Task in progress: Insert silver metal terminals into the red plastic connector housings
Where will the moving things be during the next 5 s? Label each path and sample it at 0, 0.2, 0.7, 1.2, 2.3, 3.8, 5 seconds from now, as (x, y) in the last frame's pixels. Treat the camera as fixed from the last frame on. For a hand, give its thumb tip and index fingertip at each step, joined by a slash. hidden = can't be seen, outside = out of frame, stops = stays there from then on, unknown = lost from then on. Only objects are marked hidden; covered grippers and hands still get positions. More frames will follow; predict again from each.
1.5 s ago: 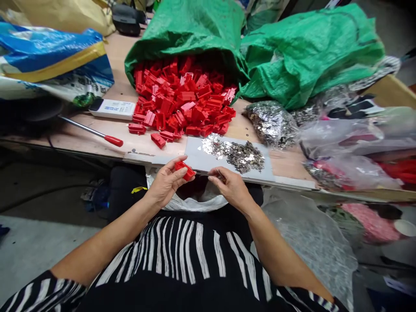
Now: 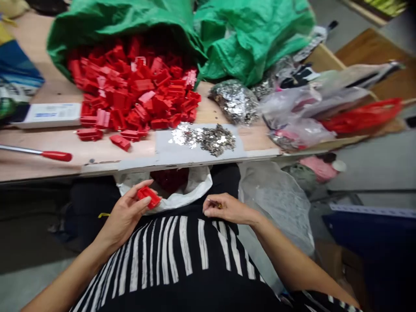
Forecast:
red plastic connector housing: (149, 197) (154, 202) (160, 198) (157, 196) (159, 182) (165, 178) (172, 187)
small yellow-handled pick tool: hidden (235, 233) (246, 237) hidden hidden hidden hidden
left hand: (151, 196)/(151, 181) (157, 201)/(155, 184) (164, 196)/(162, 179) (158, 193)/(158, 180) (162, 181)/(156, 167) (162, 171)/(172, 171) (171, 173)/(179, 164)
right hand: (204, 213)/(206, 214) (230, 254)/(230, 245) (240, 252)/(242, 245) (202, 230)/(192, 230) (196, 151)/(196, 147) (177, 170)/(168, 169) (176, 177)/(182, 175)

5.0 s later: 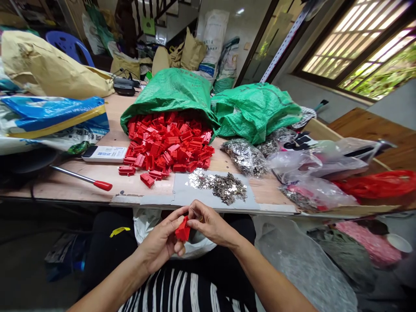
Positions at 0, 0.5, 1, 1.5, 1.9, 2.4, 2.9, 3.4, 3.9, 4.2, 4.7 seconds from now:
red plastic connector housing: (183, 230) (174, 206) (169, 202) (172, 201) (174, 202) (174, 200) (179, 198) stops
left hand: (184, 215)/(191, 207) (176, 209)/(177, 201) (169, 204)/(169, 195) (171, 202)/(171, 186) (173, 203)/(174, 188) (179, 203)/(176, 190) (183, 203)/(186, 189) (184, 203)/(187, 191) stops
right hand: (187, 220)/(193, 219) (188, 195)/(188, 195) (189, 181)/(189, 180) (179, 201)/(182, 199) (181, 200)/(187, 202) (191, 202)/(185, 200) (193, 203)/(187, 201) (193, 205)/(186, 203) (192, 206)/(187, 202) (190, 208)/(185, 206) (189, 207)/(185, 205)

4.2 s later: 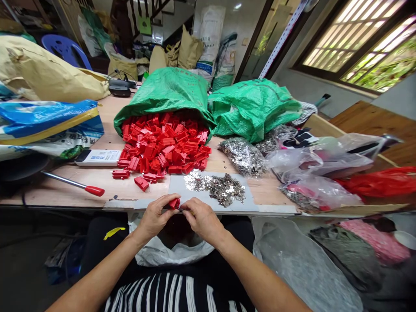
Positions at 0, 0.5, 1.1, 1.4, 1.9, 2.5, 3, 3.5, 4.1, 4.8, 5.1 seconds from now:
red plastic connector housing: (174, 204) (175, 203) (171, 213) (172, 217) (170, 222) hidden hidden hidden hidden hidden hidden
red plastic connector housing: (141, 183) (141, 183) (141, 183) (141, 183) (141, 183) (140, 180) (162, 219) (162, 218) (161, 218) (166, 207) (168, 209)
small yellow-handled pick tool: hidden hidden hidden hidden hidden hidden hidden hidden hidden (194, 196) (190, 205)
left hand: (177, 209)/(181, 196) (178, 209)/(183, 196) (167, 207)/(170, 206) (169, 209)/(171, 209) (168, 218)/(170, 220) (168, 224)/(171, 218) (158, 212)/(162, 204) (161, 213)/(162, 204) (160, 217)/(159, 205) (165, 209)/(164, 195) (170, 215)/(167, 199)
right hand: (184, 211)/(180, 210) (184, 210)/(179, 208) (179, 217)/(172, 206) (181, 210)/(174, 212) (171, 224)/(173, 217) (147, 190)/(139, 187) (165, 222)/(164, 219) (187, 176)/(191, 175) (187, 178)/(188, 176) (181, 200)/(182, 201) (177, 211)/(180, 209)

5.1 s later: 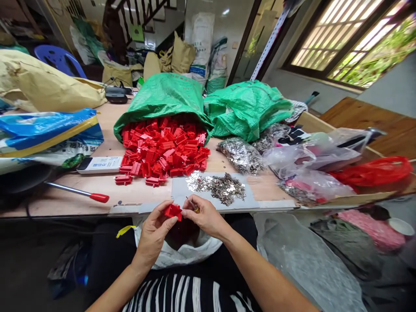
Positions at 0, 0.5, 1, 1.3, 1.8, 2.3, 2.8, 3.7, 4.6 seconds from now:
silver metal terminal: hidden hidden hidden hidden hidden hidden (215, 198) (191, 212) hidden
left hand: (176, 217)/(172, 201) (176, 215)/(173, 200) (176, 217)/(174, 204) (176, 217)/(173, 204) (175, 217)/(172, 204) (175, 217)/(171, 204) (175, 217)/(171, 205) (184, 219)/(180, 205) (179, 212)/(179, 202)
right hand: (182, 212)/(185, 211) (185, 209)/(189, 211) (206, 201)/(205, 201) (219, 195)/(216, 194) (216, 192)/(214, 191) (218, 194)/(217, 192) (219, 200)/(217, 199) (195, 216)/(194, 217) (199, 207)/(191, 197)

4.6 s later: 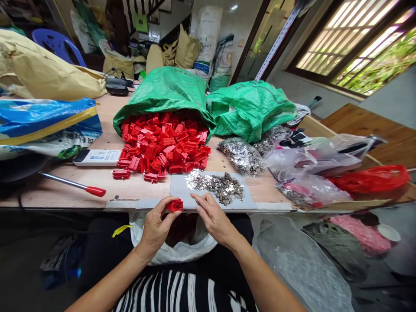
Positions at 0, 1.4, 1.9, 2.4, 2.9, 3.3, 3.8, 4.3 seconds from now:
right hand: (198, 205)/(190, 195) (186, 206)/(183, 207) (188, 207)/(185, 207) (187, 207)/(185, 207) (187, 209)/(182, 208) stops

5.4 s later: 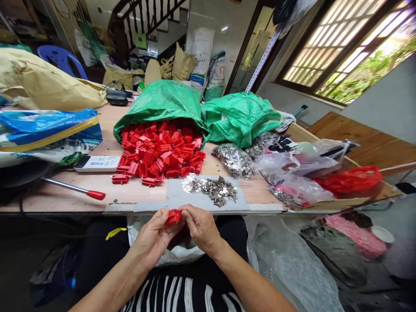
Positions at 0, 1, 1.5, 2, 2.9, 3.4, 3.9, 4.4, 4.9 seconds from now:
red plastic connector housing: (174, 217) (176, 218) (171, 229) hidden hidden hidden hidden hidden hidden
red plastic connector housing: (152, 180) (152, 180) (152, 180) (148, 180) (164, 228) (171, 223) (172, 221) (172, 220) (171, 218)
left hand: (169, 210)/(171, 210) (171, 214)/(174, 212) (171, 224)/(167, 231) (173, 227)/(175, 222) (167, 215)/(168, 214) (175, 226)/(173, 208) (179, 224)/(174, 215) (178, 223)/(173, 215) (177, 221)/(171, 213)
right hand: (182, 212)/(176, 213) (183, 211)/(178, 216) (173, 223)/(172, 211) (151, 187)/(145, 180) (194, 201)/(192, 199) (209, 191)/(208, 193) (211, 194)/(210, 192) (205, 201)/(200, 197) (204, 200)/(203, 199)

